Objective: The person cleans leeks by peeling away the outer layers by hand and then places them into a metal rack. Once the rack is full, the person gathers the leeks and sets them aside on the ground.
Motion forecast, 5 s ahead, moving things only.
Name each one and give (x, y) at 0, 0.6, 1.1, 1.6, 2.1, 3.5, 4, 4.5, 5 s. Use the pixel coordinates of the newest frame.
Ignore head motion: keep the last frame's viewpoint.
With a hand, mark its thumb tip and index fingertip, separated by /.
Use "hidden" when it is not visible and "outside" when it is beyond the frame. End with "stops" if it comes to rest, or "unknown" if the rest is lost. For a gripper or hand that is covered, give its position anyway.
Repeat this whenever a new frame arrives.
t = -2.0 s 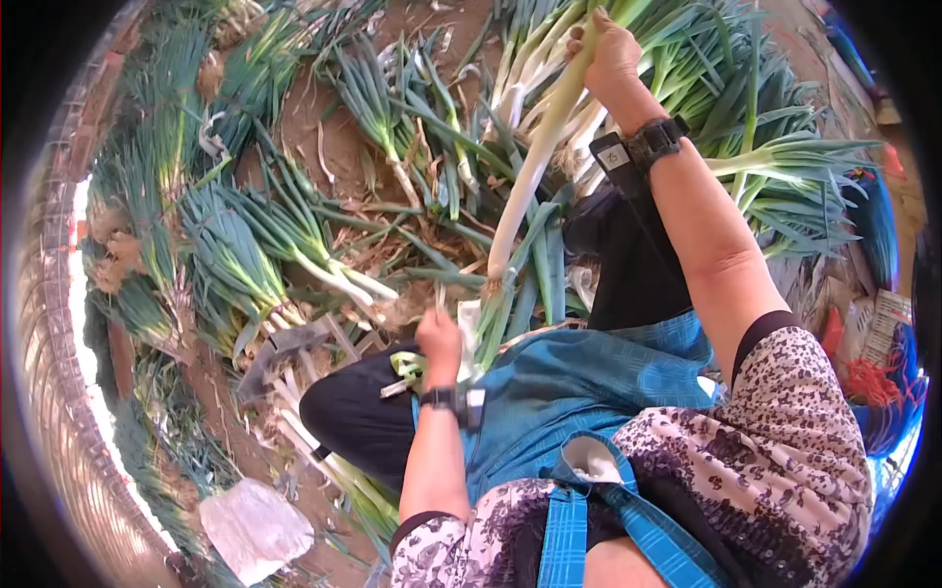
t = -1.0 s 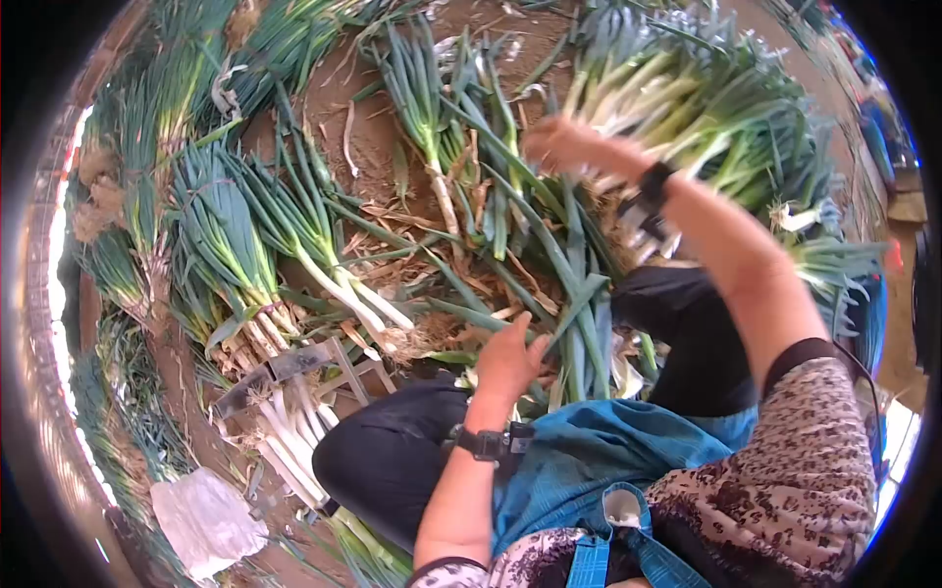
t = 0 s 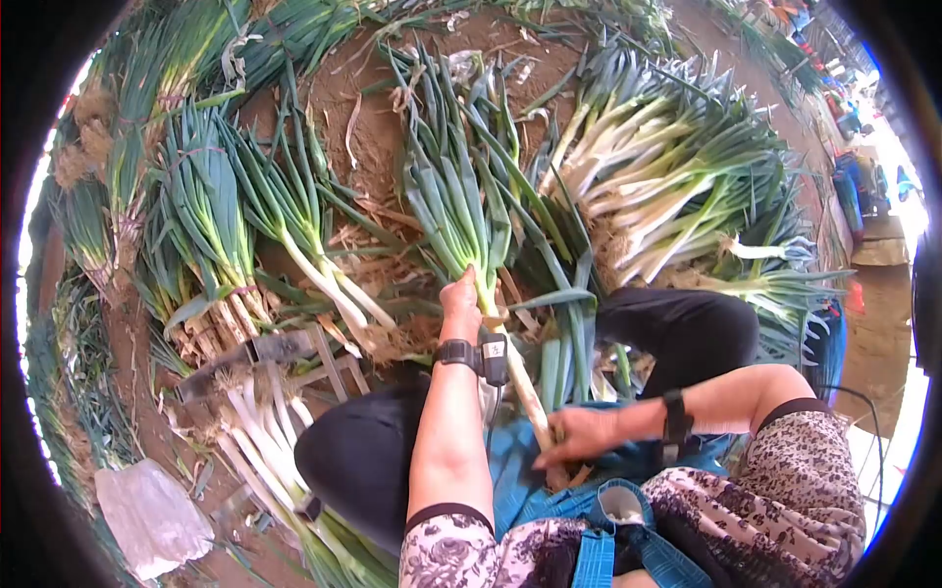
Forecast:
thick leek with a fan of green leaves: (475, 275) (451, 233) (529, 219) (553, 187) (554, 202) (519, 215) (528, 217) (538, 215) (525, 227)
left hand: (469, 260)/(481, 267) (470, 233)/(477, 237) (569, 210)/(568, 206) (546, 304)/(531, 296) (604, 230)/(592, 242) (609, 286)/(593, 294) (587, 373)/(579, 359) (602, 291)/(589, 292) (581, 300)/(582, 305)
right hand: (538, 466)/(551, 451) (510, 342)/(510, 358) (566, 177)/(558, 192) (609, 157)/(594, 171) (615, 194)/(600, 183) (581, 221)/(577, 203) (588, 207)/(577, 195) (618, 202)/(588, 188) (598, 209)/(569, 194)

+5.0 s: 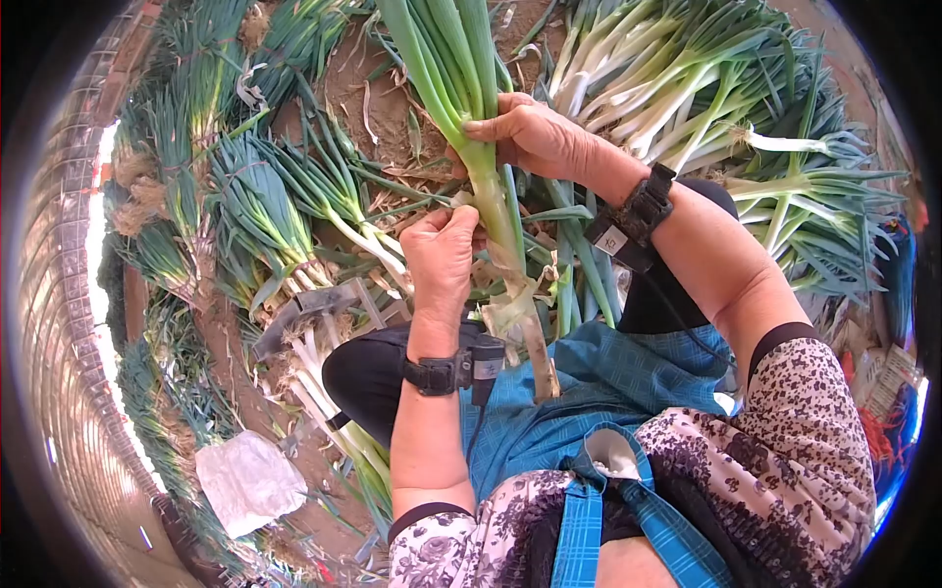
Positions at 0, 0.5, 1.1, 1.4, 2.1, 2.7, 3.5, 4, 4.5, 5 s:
thick leek with a fan of green leaves: (478, 157) (475, 148) (470, 146) (476, 144) (487, 120) (480, 118) (496, 111) (459, 120) (426, 259) (385, 309)
left hand: (476, 207)/(485, 212) (506, 285)/(513, 291) (449, 186)/(436, 179) (491, 164)/(473, 163) (495, 195)/(496, 195) (524, 207)/(507, 207) (521, 193)/(510, 189) (494, 289)/(466, 299) (433, 246)/(430, 229) (380, 291)/(386, 284)
right hand: (465, 126)/(449, 122) (459, 125)/(440, 126) (446, 134)/(459, 125) (452, 135)/(465, 122) (467, 103)/(477, 90) (473, 121)/(480, 98) (474, 101)/(514, 61) (445, 135)/(451, 97) (447, 239)/(439, 221) (468, 321)/(474, 305)

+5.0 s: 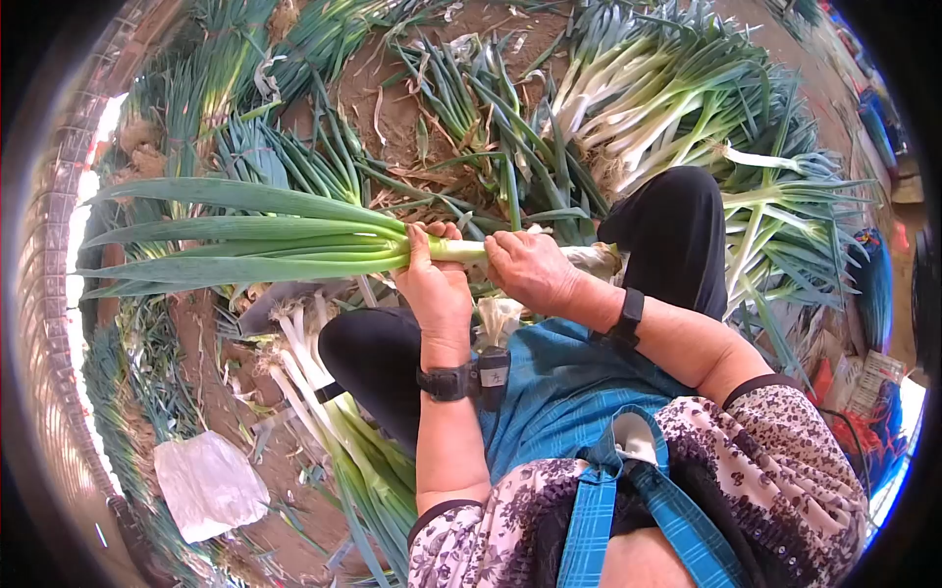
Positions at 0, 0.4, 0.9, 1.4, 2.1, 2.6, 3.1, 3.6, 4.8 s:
thick leek with a fan of green leaves: (412, 248) (375, 270) (424, 136) (563, 72) (595, 70) (628, 55) (653, 64) (669, 84) (331, 185)
left hand: (412, 227)/(416, 225) (357, 266)/(365, 252) (447, 142)/(448, 135) (547, 186)/(560, 191) (596, 225)/(569, 224) (554, 212)/(544, 200) (571, 292)/(581, 307) (617, 258)/(627, 266) (388, 249)/(384, 259)
right hand: (491, 269)/(498, 254) (567, 230)/(574, 227) (429, 164)/(418, 140) (576, 26)/(537, 47) (609, 31)/(588, 47) (660, 26)/(642, 37) (683, 34)/(663, 41) (685, 53)/(669, 64) (515, 211)/(522, 211)

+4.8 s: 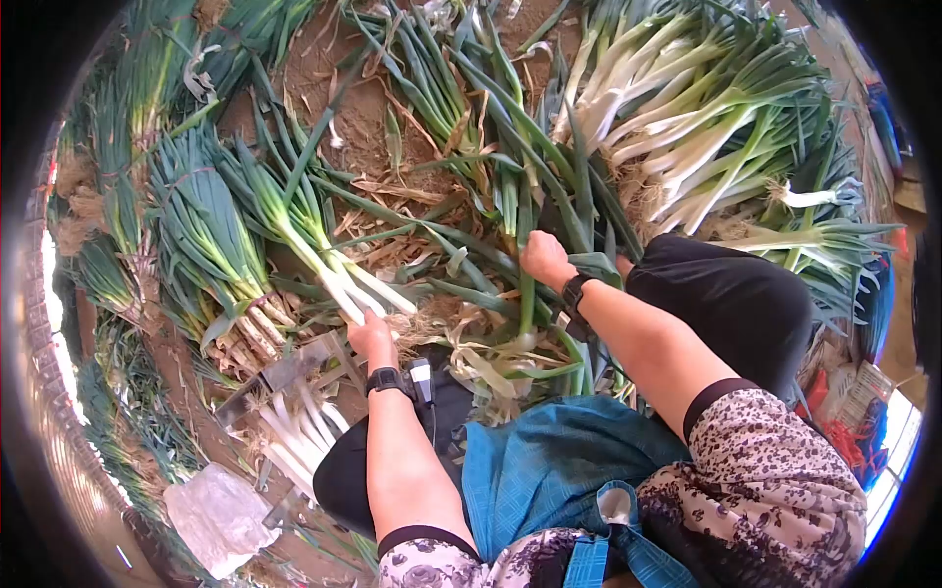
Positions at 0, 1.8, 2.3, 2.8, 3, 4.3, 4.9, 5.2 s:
thick leek with a fan of green leaves: (283, 223) (293, 240) stops
leek with a broken green leaf: (471, 147) (467, 227) (569, 143) (580, 195) (581, 186) (608, 182) (626, 169) (647, 167)
left hand: (367, 308)/(364, 317) (467, 281)/(488, 276) (564, 383)/(574, 387) (595, 298)/(604, 266) (610, 291)/(614, 277) (603, 261)/(586, 258) (579, 293)/(569, 292) (643, 283)/(638, 267)
right hand: (524, 251)/(532, 249) (572, 336)/(584, 312) (596, 109)/(575, 132) (641, 212)/(610, 198) (647, 205)/(615, 188) (672, 148)/(630, 147) (734, 93)/(659, 87) (764, 96)/(686, 94)

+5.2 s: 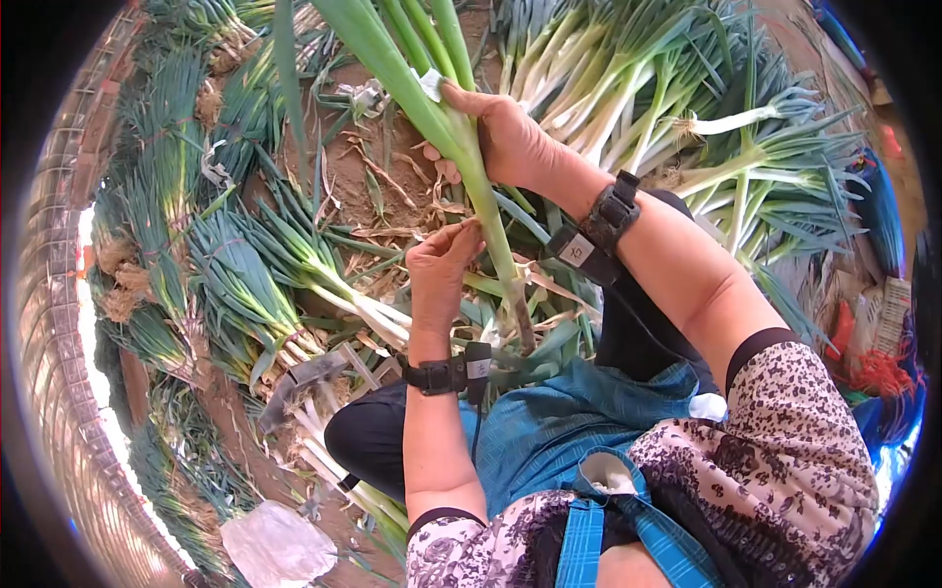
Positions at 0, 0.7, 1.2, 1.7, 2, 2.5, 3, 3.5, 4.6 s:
leek with a broken green leaf: (467, 154) (422, 210) (426, 215) (424, 201) (428, 210) (434, 211) (438, 172) (431, 189) (436, 196)
left hand: (473, 226)/(477, 219) (439, 250)/(462, 240) (460, 257)/(473, 240) (449, 247)/(440, 245) (445, 239)/(431, 239) (436, 246)/(432, 245) (473, 294)/(471, 295) (461, 258)/(454, 260) (456, 268)/(464, 275)
right hand: (446, 81)/(418, 111) (410, 192)/(385, 186) (425, 217)/(402, 198) (424, 209)/(425, 189) (417, 221)/(434, 198) (417, 221)/(436, 187) (424, 180)/(447, 154) (424, 206)/(435, 185) (433, 207)/(435, 192)

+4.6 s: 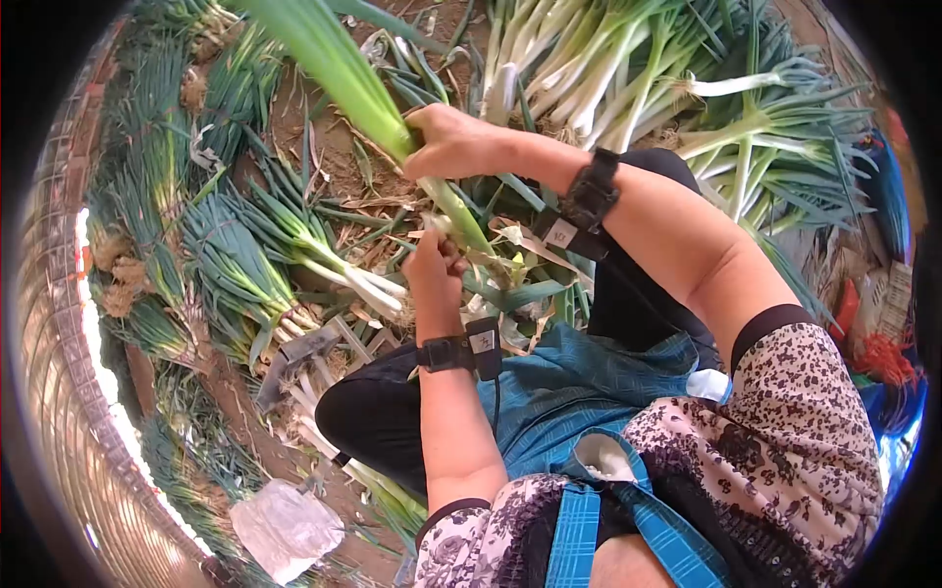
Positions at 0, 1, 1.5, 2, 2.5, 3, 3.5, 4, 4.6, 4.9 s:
leek with a broken green leaf: (411, 159) (437, 117) (431, 128) (414, 155) (391, 183) (430, 91) (472, 35) (486, 53) (519, 56) (542, 41)
left hand: (440, 234)/(448, 240) (473, 201)/(478, 200) (471, 215)/(481, 209) (483, 226)/(495, 217) (511, 286)/(516, 290) (511, 265)/(488, 271) (490, 320)/(482, 324) (498, 297)/(504, 312) (529, 297)/(509, 308) (511, 358)/(495, 379)
right hand: (407, 170)/(410, 155) (410, 71)/(393, 103) (401, 78)/(380, 118) (371, 109)/(351, 152) (379, 194)/(370, 180) (402, 99)/(428, 82) (447, 30)/(459, 43) (472, 26)/(470, 51) (495, 20)/(499, 39) (536, 3)/(536, 19)

